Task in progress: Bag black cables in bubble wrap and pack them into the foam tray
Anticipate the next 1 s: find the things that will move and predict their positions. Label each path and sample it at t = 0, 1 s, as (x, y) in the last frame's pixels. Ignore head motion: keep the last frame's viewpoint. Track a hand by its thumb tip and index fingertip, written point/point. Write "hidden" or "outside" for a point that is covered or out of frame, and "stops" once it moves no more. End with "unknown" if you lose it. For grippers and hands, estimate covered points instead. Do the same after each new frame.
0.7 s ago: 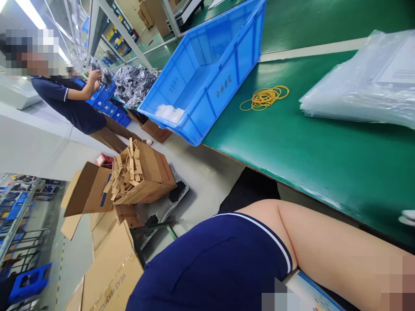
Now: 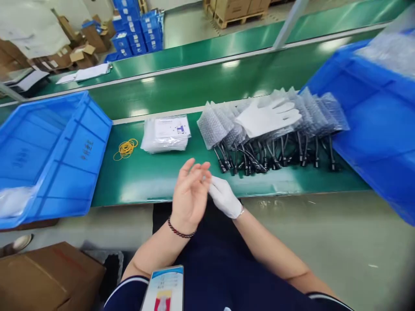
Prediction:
left hand: (202, 169)/(197, 161) (189, 172)/(180, 164)

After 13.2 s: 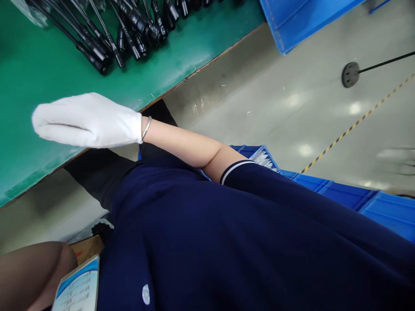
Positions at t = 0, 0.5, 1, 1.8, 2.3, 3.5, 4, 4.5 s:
white cotton glove: hidden hidden outside outside outside (54, 2) (34, 38) (14, 73)
right hand: (42, 130)/(49, 138) (40, 131)/(50, 140) (55, 129)/(50, 132) unknown

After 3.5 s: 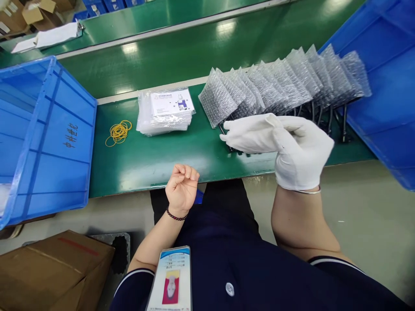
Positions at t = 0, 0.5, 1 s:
white cotton glove: (252, 134) (237, 142) (223, 150)
left hand: (186, 176)/(181, 177) (189, 181)/(176, 179) (217, 177)/(204, 172)

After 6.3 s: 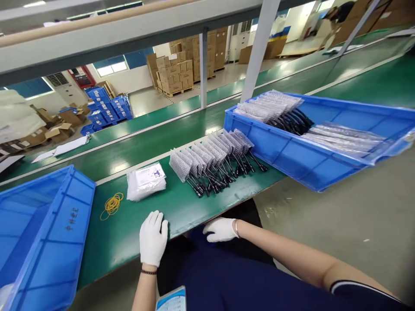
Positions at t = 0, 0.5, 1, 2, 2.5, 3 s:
black cable unit in bubble wrap: (180, 167) (180, 167) (179, 166) (165, 141) stops
left hand: (164, 220)/(163, 214) (167, 219)/(165, 212) (171, 206)/(175, 199) (162, 143)/(167, 140) unknown
right hand: (208, 239)/(205, 233) (192, 183)/(192, 184) (177, 164)/(180, 161) (174, 145)/(175, 146) (174, 146)/(182, 146) (174, 146)/(181, 147)

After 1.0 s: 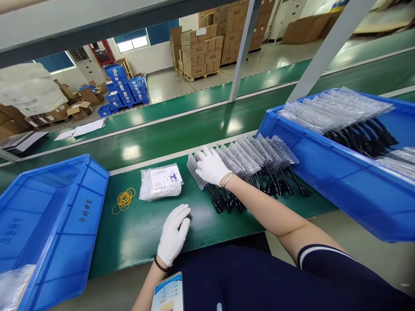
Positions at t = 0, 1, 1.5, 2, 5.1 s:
black cable unit in bubble wrap: (198, 171) (190, 145) (190, 146) (190, 144) (235, 111)
left hand: (187, 219)/(191, 211) (185, 148)/(191, 144) unknown
right hand: (197, 170)/(200, 166) (200, 152)/(201, 153) (198, 151)/(209, 154) (199, 152)/(206, 154) (219, 131)/(229, 114)

